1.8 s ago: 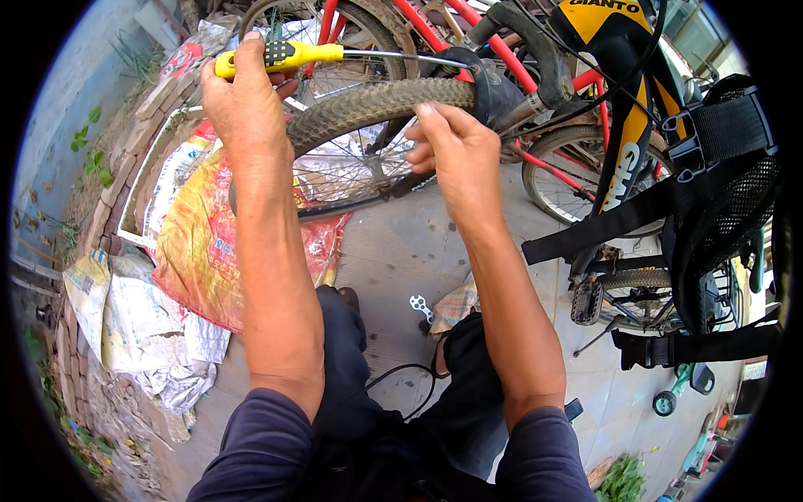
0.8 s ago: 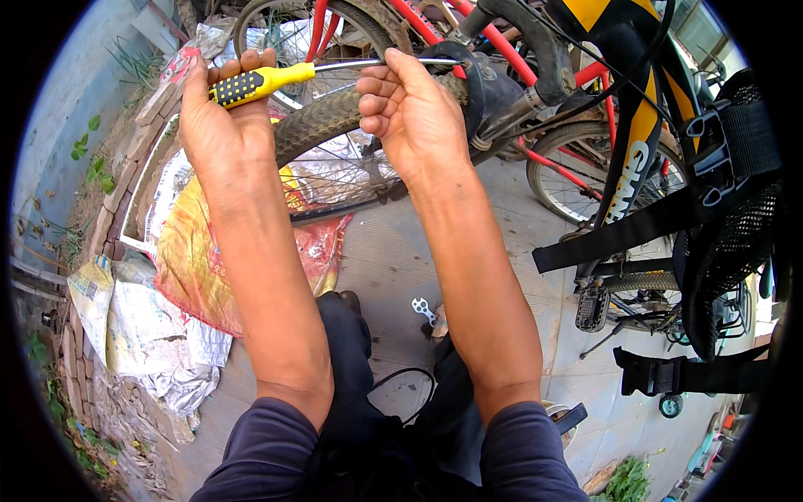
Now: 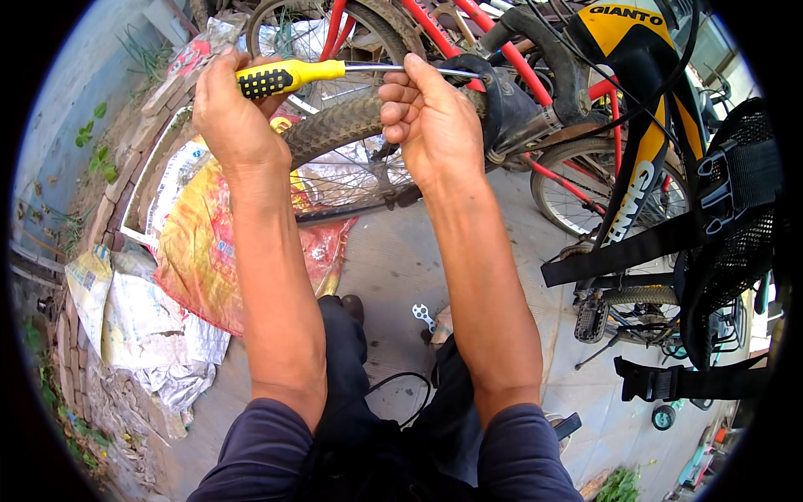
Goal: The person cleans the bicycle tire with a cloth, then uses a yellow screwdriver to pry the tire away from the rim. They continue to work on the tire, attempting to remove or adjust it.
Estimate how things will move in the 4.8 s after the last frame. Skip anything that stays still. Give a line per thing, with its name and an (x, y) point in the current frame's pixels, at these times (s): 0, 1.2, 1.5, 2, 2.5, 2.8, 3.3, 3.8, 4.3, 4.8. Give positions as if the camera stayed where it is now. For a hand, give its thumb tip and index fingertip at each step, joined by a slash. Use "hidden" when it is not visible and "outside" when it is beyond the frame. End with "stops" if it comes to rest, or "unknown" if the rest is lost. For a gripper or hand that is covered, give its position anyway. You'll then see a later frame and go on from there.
left hand: (225, 48)/(246, 56) (223, 50)/(244, 72) (227, 50)/(246, 72) (221, 56)/(247, 82) (227, 64)/(252, 87) (232, 66)/(252, 84) (232, 67)/(252, 79) (214, 62)/(248, 71) (217, 63)/(233, 82) (211, 66)/(229, 57)
right hand: (416, 57)/(394, 77) (422, 56)/(399, 77) (409, 53)/(377, 84) (400, 54)/(375, 76) (401, 56)/(370, 81) (409, 61)/(379, 83) (416, 63)/(386, 88) (420, 54)/(396, 71) stops

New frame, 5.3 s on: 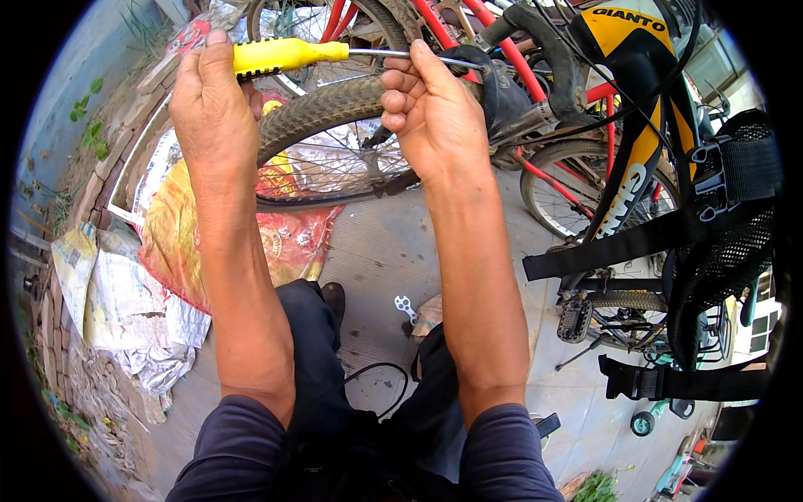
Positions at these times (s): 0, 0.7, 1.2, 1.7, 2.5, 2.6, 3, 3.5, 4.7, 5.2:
left hand: (216, 37)/(239, 59) (225, 41)/(245, 53) (224, 42)/(245, 48) (216, 46)/(237, 47) (216, 42)/(243, 44) (219, 39)/(246, 42) (224, 42)/(241, 68) (224, 31)/(237, 57) (244, 24)/(256, 49) (244, 24)/(249, 50)
right hand: (422, 47)/(397, 66) (499, 162)/(497, 169) (520, 83)/(522, 68) (504, 83)/(499, 63) (497, 88)/(487, 63) (498, 89)/(489, 63) (500, 83)/(490, 60) stops

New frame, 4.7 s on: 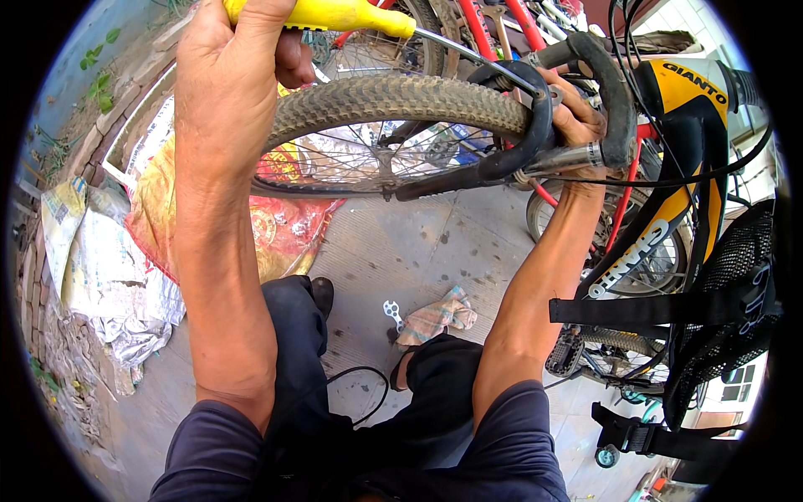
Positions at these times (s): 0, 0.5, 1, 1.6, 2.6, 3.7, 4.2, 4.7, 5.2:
yellow-handled screwdriver: (383, 20) (379, 26) (375, 25) (369, 35) (379, 26) (363, 34) (364, 30) (371, 28) (366, 23)
left hand: outside/(295, 13) outside/(285, 13) outside/(290, 12) (269, 0)/(274, 28) outside/(279, 2) outside/(297, 26) outside/(285, 9) outside/(288, 4) outside
right hand: (546, 104)/(541, 79) (547, 102)/(540, 79) (544, 104)/(540, 81) (544, 104)/(540, 80) (547, 106)/(542, 81) (566, 181)/(556, 179) (520, 184)/(509, 185) (522, 183)/(509, 183) (499, 185)/(488, 191)

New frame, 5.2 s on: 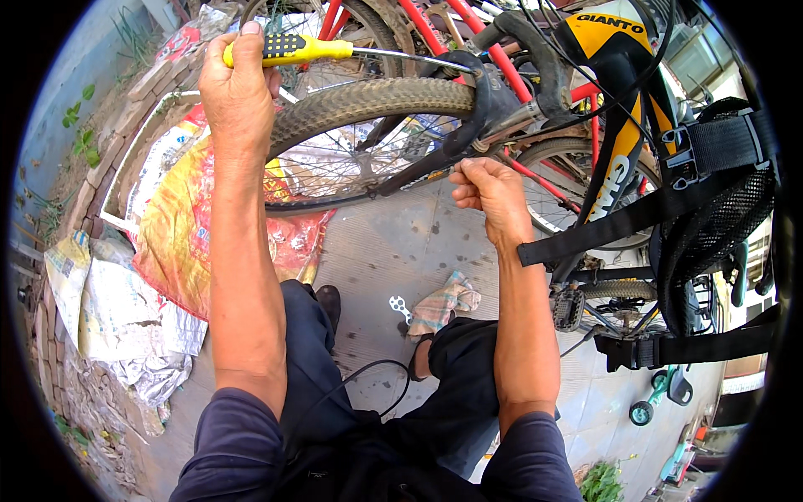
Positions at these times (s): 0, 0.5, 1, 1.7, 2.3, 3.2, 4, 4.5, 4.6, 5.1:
left hand: (250, 27)/(259, 39) (255, 33)/(264, 35) (248, 29)/(259, 38) (248, 31)/(260, 37) (246, 30)/(250, 52) (235, 31)/(244, 53) (238, 33)/(246, 41) (237, 38)/(238, 48) (237, 39)/(238, 43) (227, 38)/(229, 55)
right hand: (466, 161)/(459, 169) (379, 83)/(399, 47) (358, 69)/(365, 52) (338, 70)/(349, 33) (338, 64)/(345, 35) (336, 59)/(346, 34) (338, 60)/(349, 36) (339, 62)/(344, 37) (341, 60)/(347, 41) (352, 63)/(344, 49)

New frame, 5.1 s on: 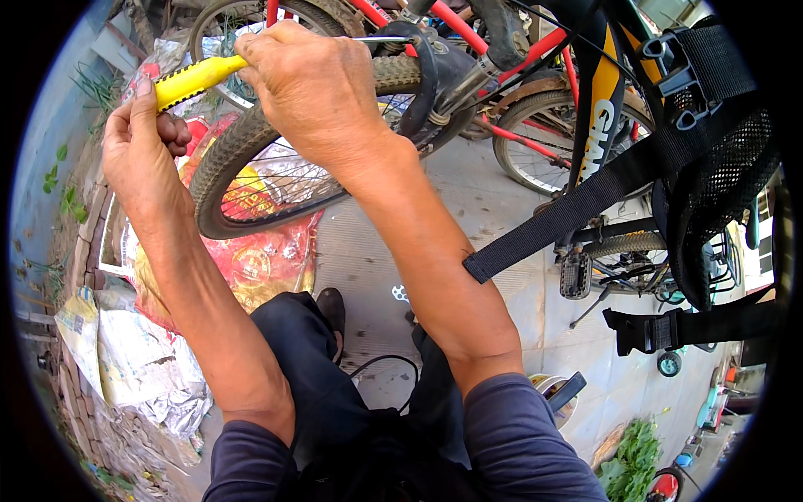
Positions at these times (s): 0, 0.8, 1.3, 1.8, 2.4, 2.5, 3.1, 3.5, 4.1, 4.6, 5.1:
yellow-handled screwdriver: (226, 67) (231, 74) (231, 74) (230, 68) (243, 72) (252, 69) (244, 70) (246, 69) (245, 75) stops
left hand: (144, 85)/(153, 99) (161, 86)/(181, 104) (159, 86)/(179, 115) (154, 86)/(174, 98) (168, 87)/(186, 101) (173, 87)/(190, 99) (167, 88)/(186, 100) (168, 88)/(185, 101) (174, 92)/(191, 103) stops
right hand: (267, 69)/(256, 58) (265, 78)/(257, 64) (254, 82)/(254, 57) (260, 71)/(257, 63) (356, 104)/(365, 109) (424, 148)/(433, 162) (515, 36)/(467, 37) (526, 71)/(492, 77) (506, 79)/(489, 78) (479, 80)/(470, 74) (476, 79)/(464, 75)

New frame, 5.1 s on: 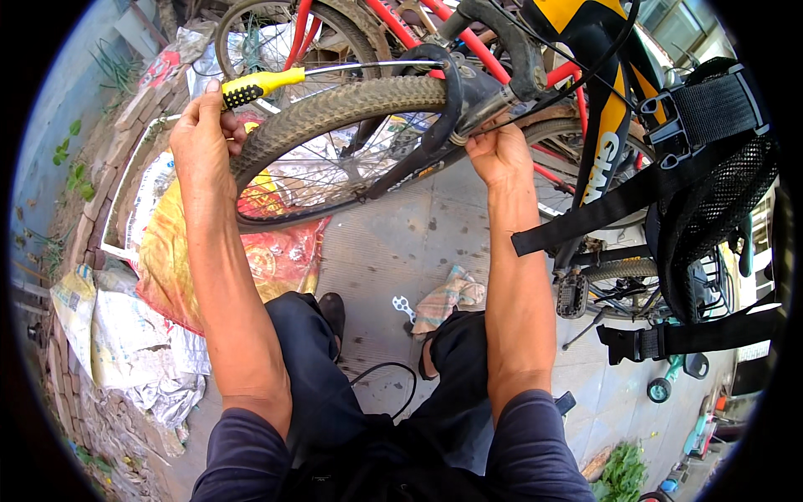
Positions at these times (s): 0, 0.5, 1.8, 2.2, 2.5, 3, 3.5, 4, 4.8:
left hand: (213, 84)/(227, 98) (216, 88)/(220, 82) (214, 89)/(220, 86) (214, 86)/(222, 85) (209, 89)/(215, 80) (208, 75)/(223, 95) (214, 82)/(231, 102) (195, 70)/(207, 81) (214, 81)/(225, 104)
right hand: (493, 103)/(483, 99) (489, 104)/(480, 102) (459, 74)/(450, 53) (459, 74)/(449, 54) (461, 77)/(451, 58) (455, 76)/(448, 57) stops

